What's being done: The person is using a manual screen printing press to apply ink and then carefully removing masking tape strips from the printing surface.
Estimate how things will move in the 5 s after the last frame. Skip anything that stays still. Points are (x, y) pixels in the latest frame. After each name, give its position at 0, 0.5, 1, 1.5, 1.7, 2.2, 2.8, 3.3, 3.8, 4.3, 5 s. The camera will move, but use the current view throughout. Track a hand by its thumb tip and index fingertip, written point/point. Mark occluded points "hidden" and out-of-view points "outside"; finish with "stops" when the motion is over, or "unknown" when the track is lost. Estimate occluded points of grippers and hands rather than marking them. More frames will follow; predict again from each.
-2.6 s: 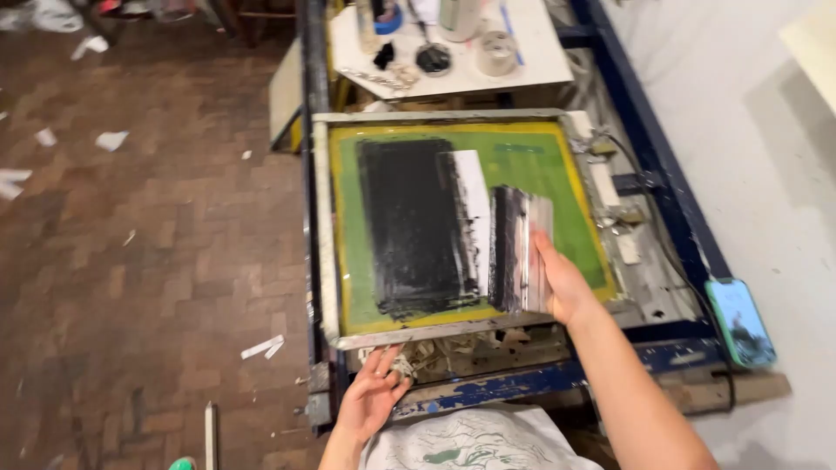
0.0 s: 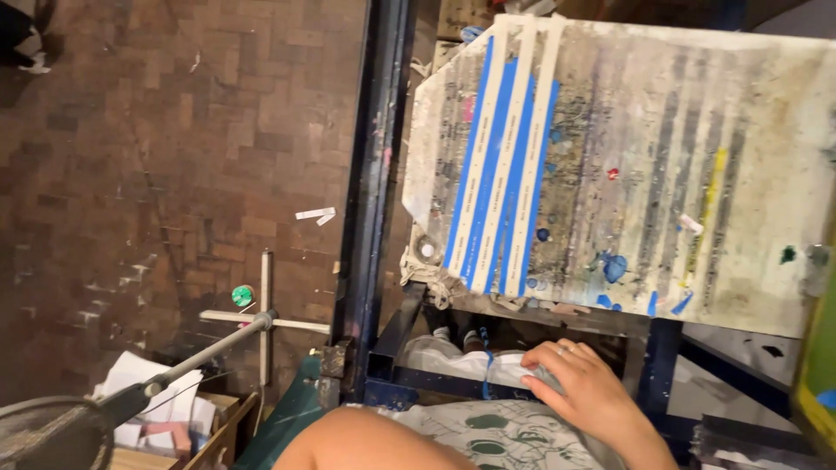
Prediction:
cream printed fabric ribbon: (478, 150) (478, 150) (473, 165) (480, 175) (490, 174) (455, 200) (454, 223) stops
right hand: (525, 380)/(523, 370) (527, 374)/(523, 364) (507, 357)/(507, 346) (510, 156)/(466, 163) (518, 89)/(498, 93) (445, 248)/(450, 233) (458, 263)/(466, 248) stops

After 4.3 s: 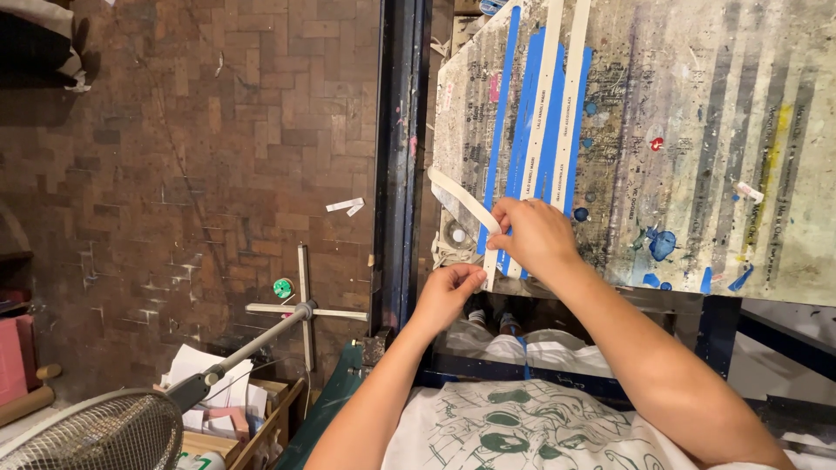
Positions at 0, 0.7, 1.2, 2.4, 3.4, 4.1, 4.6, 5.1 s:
cream printed fabric ribbon: (481, 211) (480, 214) (480, 215) (515, 110) (515, 112) (511, 133) (510, 137) (513, 149)
left hand: (482, 276)/(486, 278) (482, 278)/(487, 280) (483, 279)/(487, 281) (537, 3)/outside (538, 14)/outside (520, 124)/(532, 11) (508, 134)/(517, 47) (514, 142)/(541, 8)
right hand: (493, 248)/(498, 229) (494, 250)/(500, 233) (493, 250)/(499, 234) (498, 240)/(513, 195) (505, 243)/(509, 179) (493, 253)/(501, 170) (494, 253)/(507, 146) (496, 269)/(490, 204)

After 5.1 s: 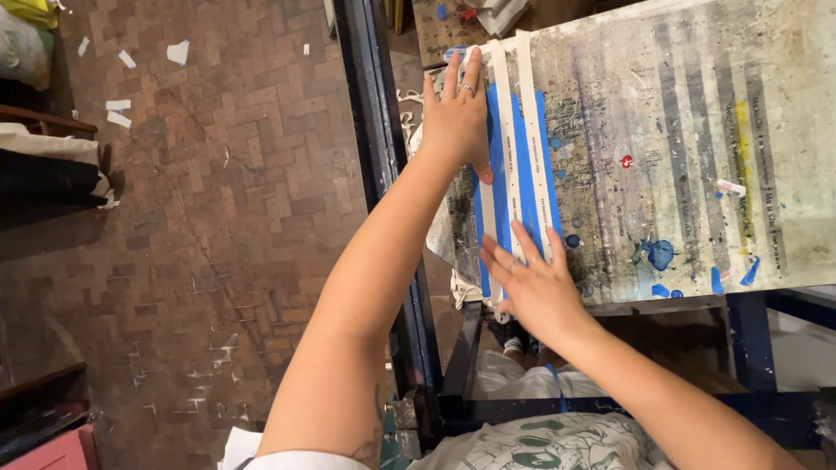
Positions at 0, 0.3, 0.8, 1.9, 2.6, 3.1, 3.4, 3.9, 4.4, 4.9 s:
cream printed fabric ribbon: (509, 167) (509, 167) (509, 167) (509, 179) (578, 188) (532, 200) (514, 199) (515, 198) stops
left hand: (488, 186)/(482, 68) (488, 185)/(479, 65) (483, 187)/(477, 108) (497, 324)/(492, 294) (599, 322)/(644, 304) (549, 354)/(579, 332) (520, 335)/(536, 321) (518, 325)/(529, 314) stops
right hand: (501, 307)/(478, 249) (512, 349)/(491, 298) (519, 340)/(491, 299) (531, 335)/(521, 338) (612, 366)/(601, 363) (551, 308)/(545, 296) (522, 305)/(527, 285) (523, 305)/(532, 290) stops

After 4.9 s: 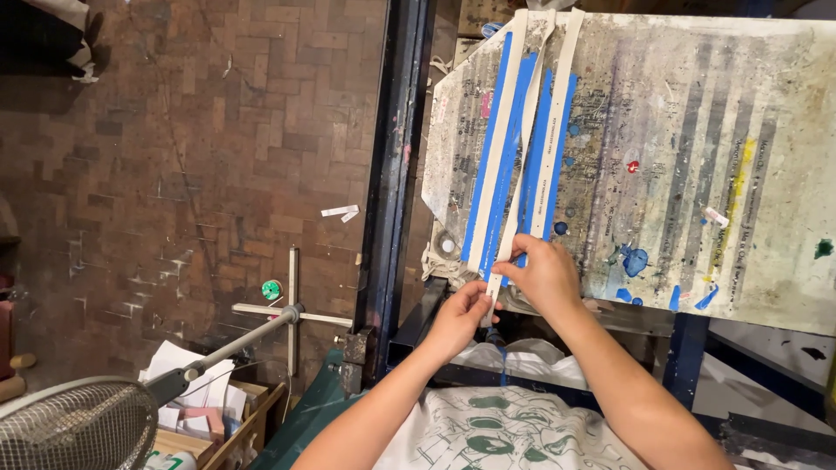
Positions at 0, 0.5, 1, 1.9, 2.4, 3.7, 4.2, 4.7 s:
cream printed fabric ribbon: (519, 172) (519, 162) (571, 120) (559, 106) (552, 131) (541, 153) stops
left hand: (486, 298)/(495, 290) (514, 250)/(508, 232) (601, 7)/outside (552, 30)/outside (571, 74)/(548, 45) (533, 145)/(551, 46) (531, 146)/(554, 45) (533, 146)/(581, 22)
right hand: (495, 274)/(509, 263) (501, 255)/(510, 253) (492, 269)/(542, 197) (498, 270)/(511, 201) (498, 274)/(508, 194) (499, 276)/(509, 225) (499, 302)/(494, 269) (493, 329)/(497, 275)

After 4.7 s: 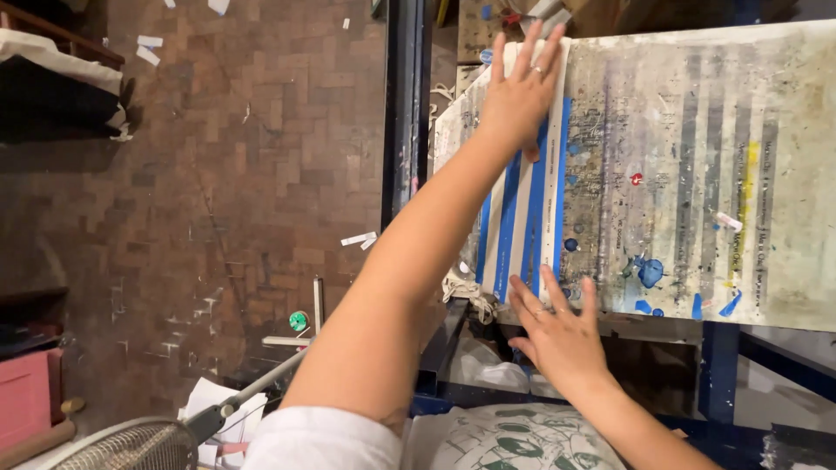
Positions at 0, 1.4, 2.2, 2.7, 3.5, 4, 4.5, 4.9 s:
cream printed fabric ribbon: (551, 172) (549, 182) (613, 204) (582, 196) (562, 198) (562, 198) (558, 184) (566, 174)
left hand: (532, 165)/(564, 46) (553, 140)/(508, 77) (621, 300)/(663, 304) (575, 326)/(611, 321) (535, 328)/(551, 332) (541, 329)/(551, 332) (565, 276)/(561, 263) (592, 66)/(604, 72)
right hand: (511, 345)/(509, 292) (549, 319)/(543, 315) (613, 367)/(607, 357) (575, 303)/(567, 293) (542, 296)/(556, 285) (542, 294)/(556, 285) (549, 288)/(551, 234) (541, 290)/(593, 213)

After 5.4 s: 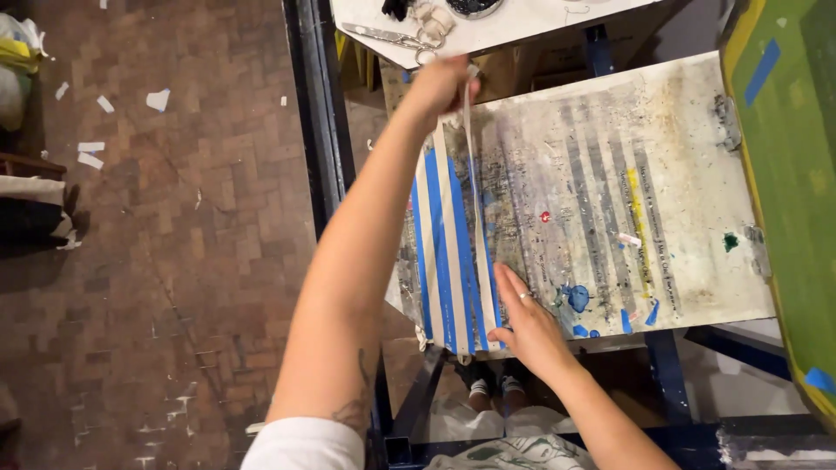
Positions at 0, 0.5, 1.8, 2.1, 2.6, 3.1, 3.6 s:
cream printed fabric ribbon: (477, 209) (490, 184) (488, 199) (487, 210) (472, 209) (466, 201) (467, 212)
left hand: (463, 76)/(475, 65) (493, 20)/(482, 4) (459, 133)/(447, 148) (500, 327)/(492, 321) (472, 113)/(459, 50) (458, 118)/(434, 36) (460, 115)/(444, 88)
right hand: (490, 337)/(496, 262) (489, 339)/(469, 280) (490, 333)/(483, 281) (487, 330)/(484, 260) (487, 336)/(500, 260) (489, 335)/(482, 272) (492, 334)/(477, 275)

